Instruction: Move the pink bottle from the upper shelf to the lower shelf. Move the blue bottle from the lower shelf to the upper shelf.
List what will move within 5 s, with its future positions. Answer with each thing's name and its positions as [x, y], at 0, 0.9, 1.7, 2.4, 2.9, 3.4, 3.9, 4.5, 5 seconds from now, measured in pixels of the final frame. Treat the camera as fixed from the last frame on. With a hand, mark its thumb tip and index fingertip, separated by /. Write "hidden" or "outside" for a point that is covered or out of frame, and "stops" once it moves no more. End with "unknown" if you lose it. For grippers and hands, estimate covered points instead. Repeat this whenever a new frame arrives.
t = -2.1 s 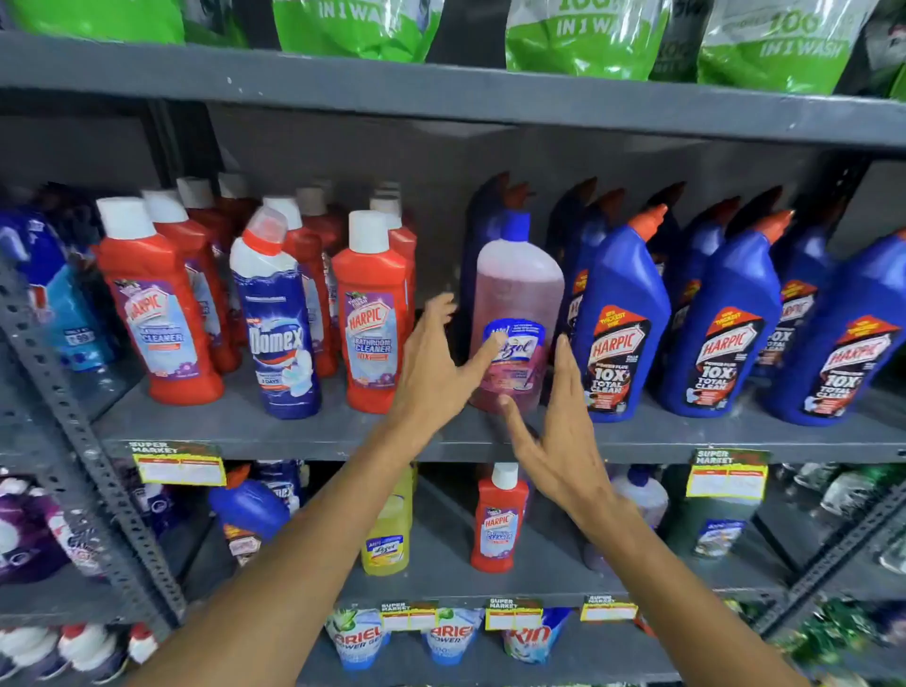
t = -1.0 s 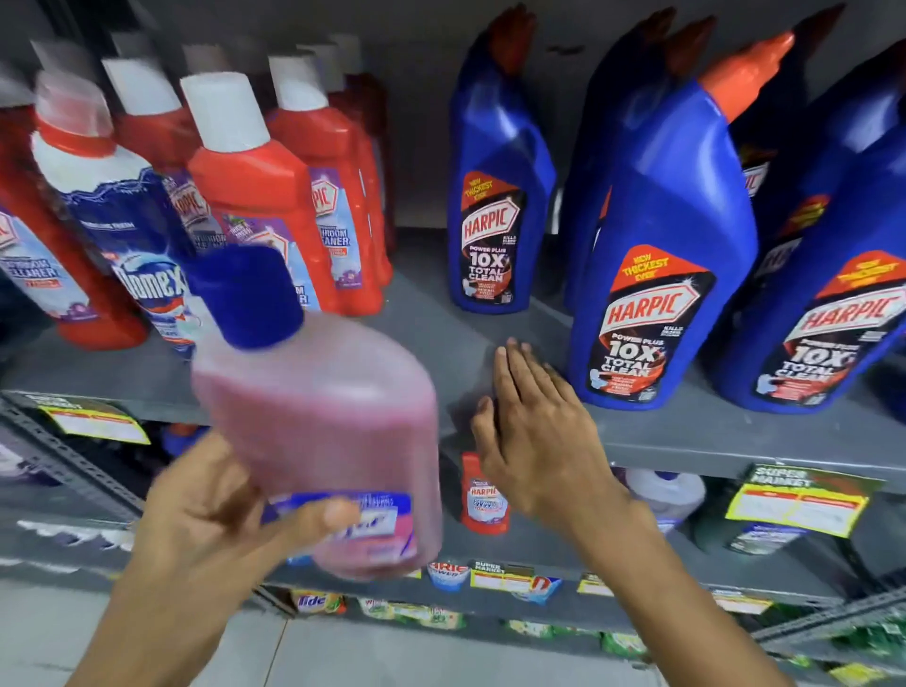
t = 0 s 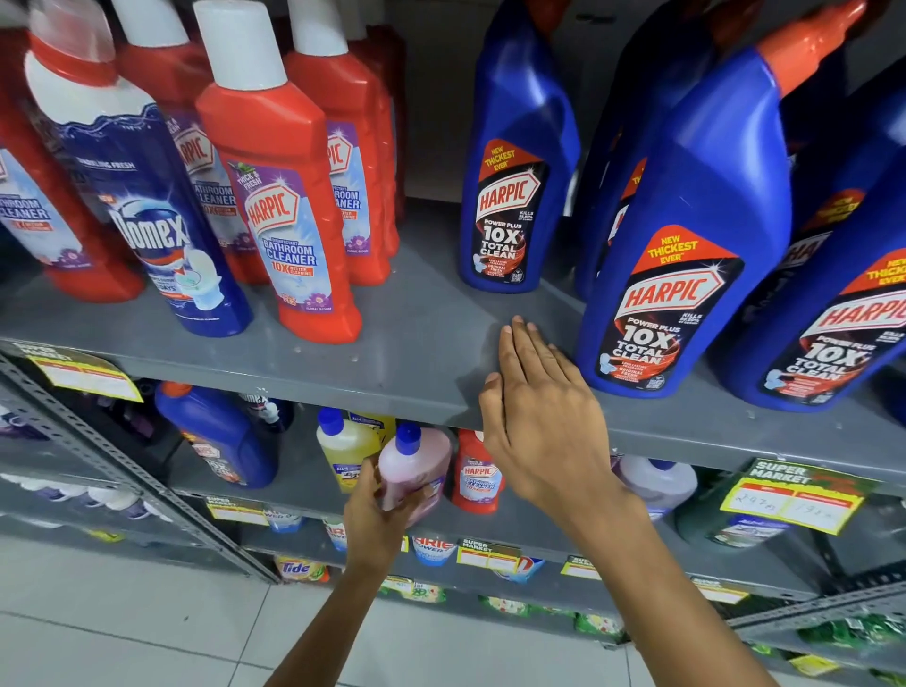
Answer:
pink Lizol bottle with blue cap: [415, 472] [418, 458] stops
blue Harpic bottle with orange cap: [217, 433] [217, 433] [217, 433] [188, 427] [182, 439] [169, 492] [361, 280] [477, 219] [492, 208]
left hand: [428, 491]/[391, 457] [427, 476]/[393, 443] [347, 539]/[340, 532] [208, 443]/[211, 438] [216, 480]/[209, 451] [214, 540]/[218, 471] [387, 400]/[346, 299] [480, 295]/[450, 217] [458, 323]/[427, 241]
right hand: [495, 375]/[512, 327] [494, 377]/[513, 330] [416, 404]/[424, 349] [279, 482]/[298, 455] [279, 490]/[294, 454] [304, 506]/[300, 462] [507, 382]/[524, 331] [508, 400]/[528, 359] [523, 390]/[538, 337]

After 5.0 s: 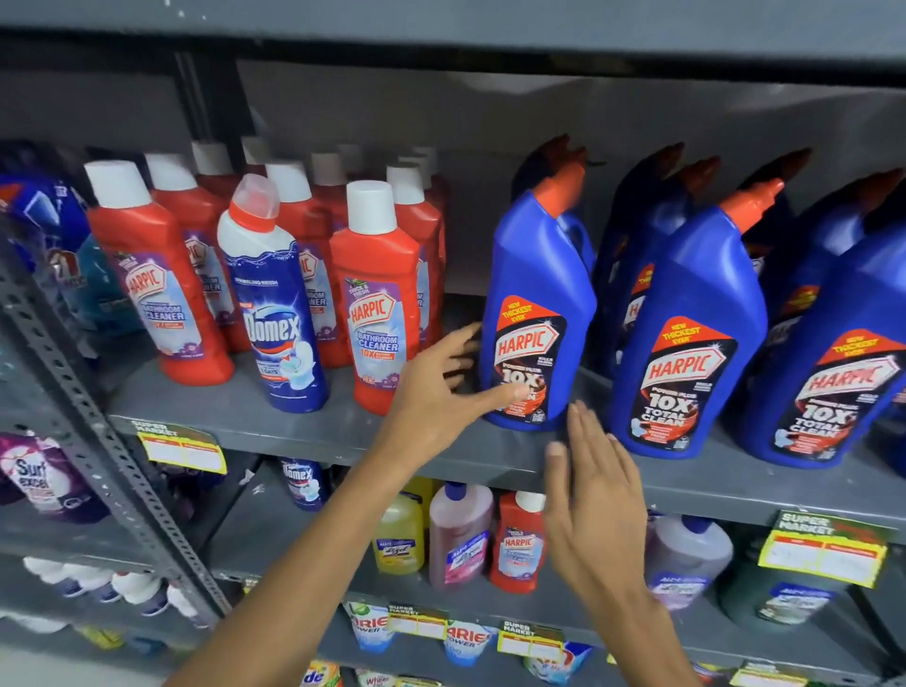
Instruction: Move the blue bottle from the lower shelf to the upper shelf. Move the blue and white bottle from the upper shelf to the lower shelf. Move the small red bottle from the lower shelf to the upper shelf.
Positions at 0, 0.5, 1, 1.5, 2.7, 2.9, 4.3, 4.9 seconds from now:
blue and white Domex bottle: [275, 302] [275, 302] [181, 301] [218, 544] [270, 508] stops
small red Harpic bottle with white cap: [520, 543] [520, 543] [520, 543] [520, 543] [520, 543] [520, 543] [531, 561] [346, 447]
left hand: [514, 394]/[483, 330] [259, 336]/[227, 317] [190, 365]/[183, 318] [223, 576]/[233, 512] [258, 550]/[252, 518] [275, 630]/[253, 626] [522, 589]/[518, 551] [361, 479]/[352, 439]
right hand: [570, 449]/[576, 404] [303, 432]/[325, 376] [300, 429]/[317, 396] [300, 425]/[320, 392] [298, 447]/[300, 406] [389, 541]/[379, 497] [561, 597]/[564, 568] [450, 520]/[432, 481]

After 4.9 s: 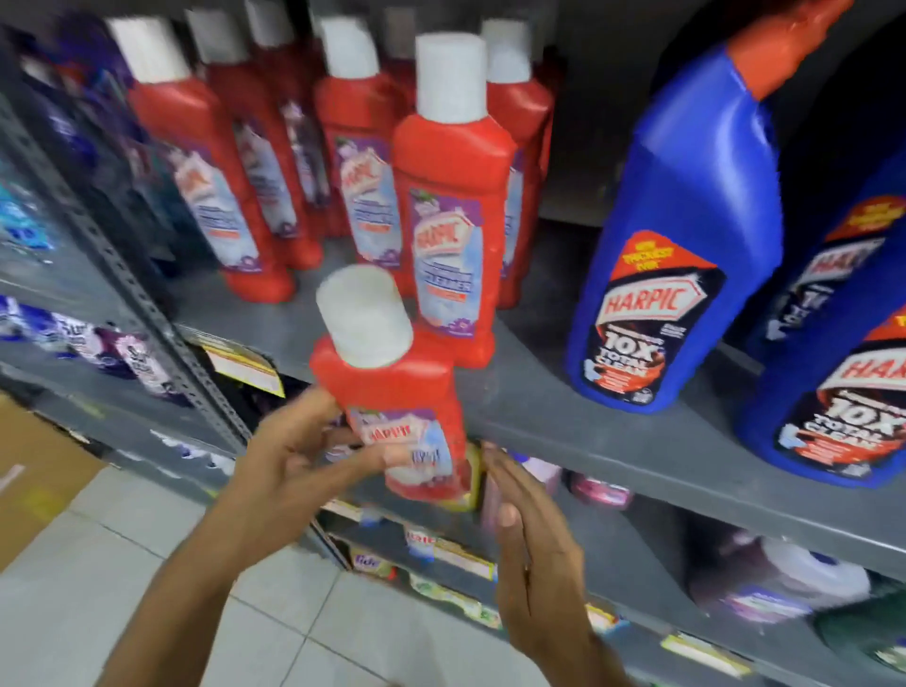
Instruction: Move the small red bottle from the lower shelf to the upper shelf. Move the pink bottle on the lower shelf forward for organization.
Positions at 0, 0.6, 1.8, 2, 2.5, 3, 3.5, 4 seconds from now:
pink Lizol bottle with blue cap: [529, 476] [529, 476] [529, 476] [529, 476] [515, 493] [587, 525] [600, 527] [610, 525]
small red Harpic bottle with white cap: [396, 404] [274, 211] [355, 298] stops
left hand: [409, 448]/[402, 400] [276, 255]/[285, 196] [358, 494]/[346, 479] [449, 533]/[439, 494] [526, 516]/[493, 496] [565, 539]/[556, 509] [579, 548]/[580, 507] [589, 562]/[564, 529]
right hand: [511, 502]/[495, 452] [365, 394]/[381, 353] [411, 486]/[407, 433] [499, 540]/[502, 497] [617, 577]/[638, 559] [630, 588]/[645, 558] [630, 589]/[644, 558] [638, 604]/[639, 571]

